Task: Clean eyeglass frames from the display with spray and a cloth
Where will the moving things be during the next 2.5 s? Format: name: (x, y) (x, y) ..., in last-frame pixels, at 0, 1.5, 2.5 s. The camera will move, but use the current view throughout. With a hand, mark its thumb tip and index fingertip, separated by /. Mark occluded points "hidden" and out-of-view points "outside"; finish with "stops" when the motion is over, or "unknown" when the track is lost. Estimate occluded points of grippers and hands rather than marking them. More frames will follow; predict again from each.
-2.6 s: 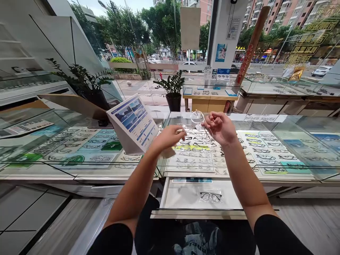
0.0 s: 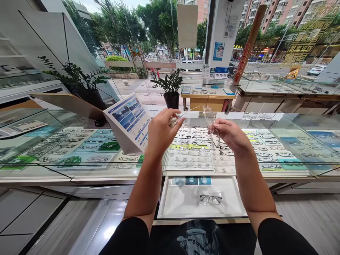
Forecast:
clear eyeglass frames: (211, 126) (232, 109) (234, 111)
beige cleaning cloth: (173, 123) (184, 152) (188, 159)
left hand: (182, 118)/(181, 114) (192, 142)/(196, 140) (165, 126)/(157, 121)
right hand: (213, 125)/(214, 129) (234, 109)/(233, 114) (236, 111)/(236, 115)

